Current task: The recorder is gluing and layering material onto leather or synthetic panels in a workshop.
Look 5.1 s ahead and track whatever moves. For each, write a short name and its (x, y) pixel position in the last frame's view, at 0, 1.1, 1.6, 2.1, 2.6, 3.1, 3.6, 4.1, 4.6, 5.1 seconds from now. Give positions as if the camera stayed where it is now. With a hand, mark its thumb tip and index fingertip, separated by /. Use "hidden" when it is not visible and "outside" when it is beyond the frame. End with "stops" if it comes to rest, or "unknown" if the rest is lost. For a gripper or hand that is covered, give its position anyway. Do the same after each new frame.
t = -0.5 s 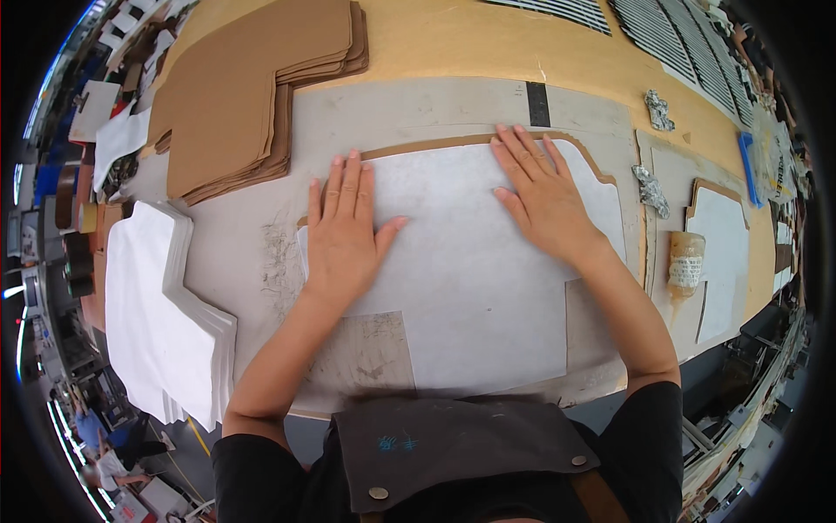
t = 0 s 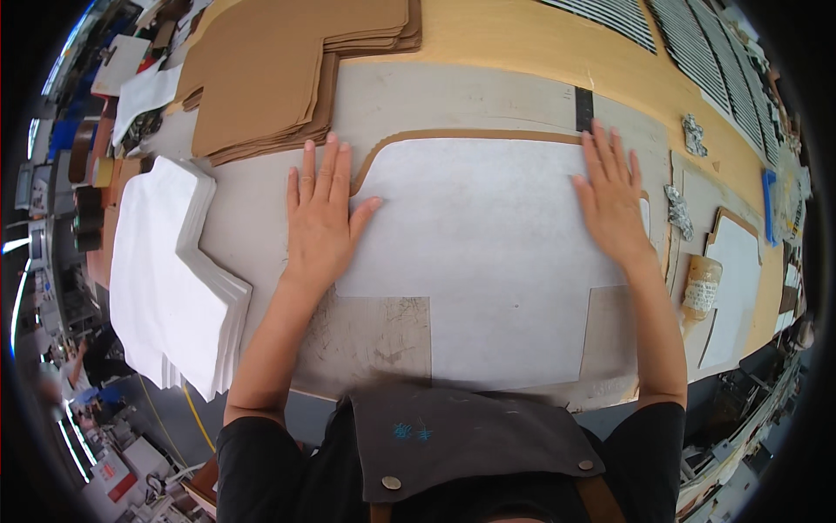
left hand: (373, 199)/(348, 149) (361, 173)/(357, 187) (344, 182)/(342, 185) (346, 176)/(338, 187) (366, 181)/(361, 181) (375, 169)/(353, 179) (384, 153)/(374, 160) (453, 166)/(449, 116) (383, 175)/(366, 128) (356, 165)/(348, 147)
right hand: (574, 180)/(582, 137) (639, 173)/(638, 187) (631, 179)/(630, 193) (621, 182)/(621, 188) (629, 185)/(634, 190) (629, 183)/(635, 191) (641, 167)/(636, 191) (619, 187)/(633, 155) (640, 180)/(651, 153) (640, 187)/(639, 170)

